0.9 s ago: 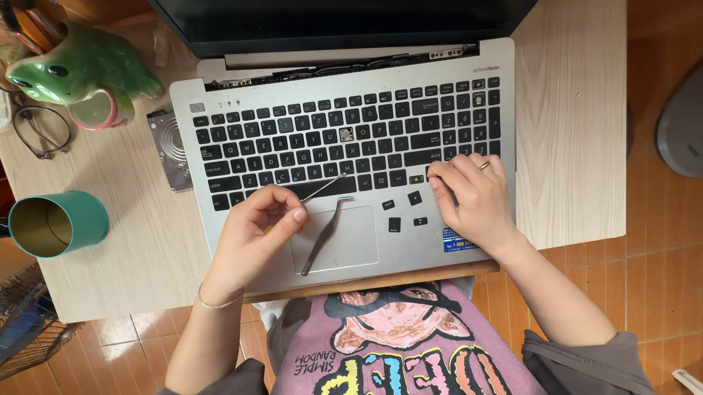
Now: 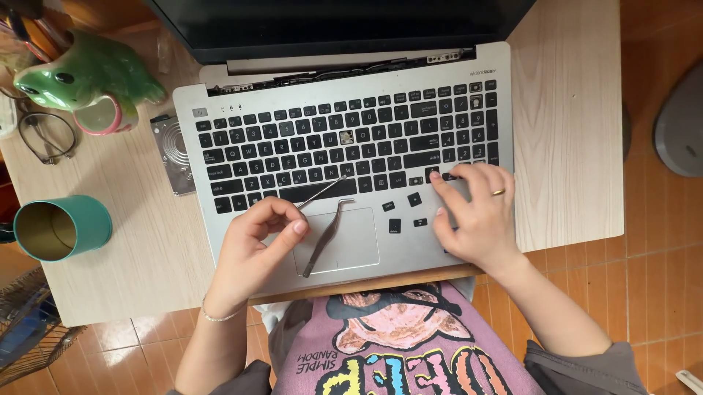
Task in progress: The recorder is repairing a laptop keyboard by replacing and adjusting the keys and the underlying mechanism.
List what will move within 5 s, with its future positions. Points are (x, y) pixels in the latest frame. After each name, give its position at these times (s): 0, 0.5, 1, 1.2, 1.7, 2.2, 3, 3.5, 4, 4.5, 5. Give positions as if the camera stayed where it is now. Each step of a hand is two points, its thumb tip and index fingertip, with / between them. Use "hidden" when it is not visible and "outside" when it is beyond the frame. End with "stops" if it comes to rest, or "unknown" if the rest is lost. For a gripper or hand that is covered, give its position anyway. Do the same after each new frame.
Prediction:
yellow and blue screwdriver: (302, 204) (296, 208) (296, 208) (296, 208) (296, 208) (296, 208) (299, 207) (358, 219) (372, 210) (389, 207) (368, 205)
small black keycap: (421, 222) (421, 222) (414, 225) (417, 230) (448, 271) (435, 215) stops
left hand: (304, 226)/(300, 223) (308, 237)/(304, 236) (333, 253)/(328, 250) (338, 258)/(333, 256) (405, 284)/(399, 278) (324, 252)/(319, 233) (319, 233)/(312, 210) (344, 245)/(351, 214) (367, 235)/(369, 211) (385, 240)/(383, 227) (361, 218)/(362, 207)
right hand: (441, 209)/(434, 178) (450, 188)/(439, 174) (419, 230)/(421, 220) (421, 233)/(424, 225) (452, 263)/(448, 268) (439, 223)/(443, 217) (437, 192)/(430, 180) (440, 197)/(421, 184) stops

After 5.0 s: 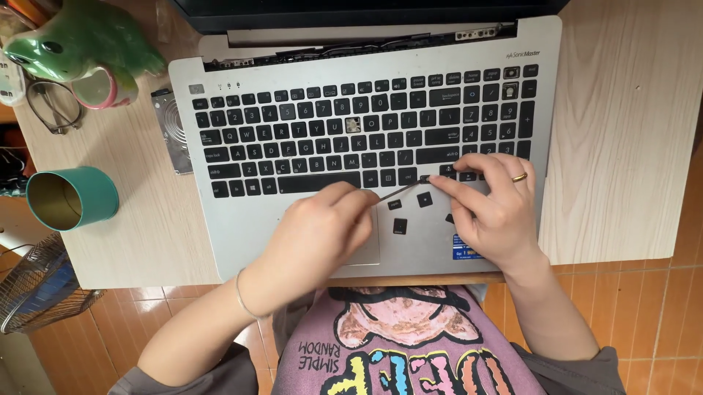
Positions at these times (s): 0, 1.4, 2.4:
yellow and blue screwdriver: (377, 202) (381, 204) (392, 203)
left hand: (367, 217)/(370, 204) (372, 225)/(374, 208) (381, 224)/(379, 218)

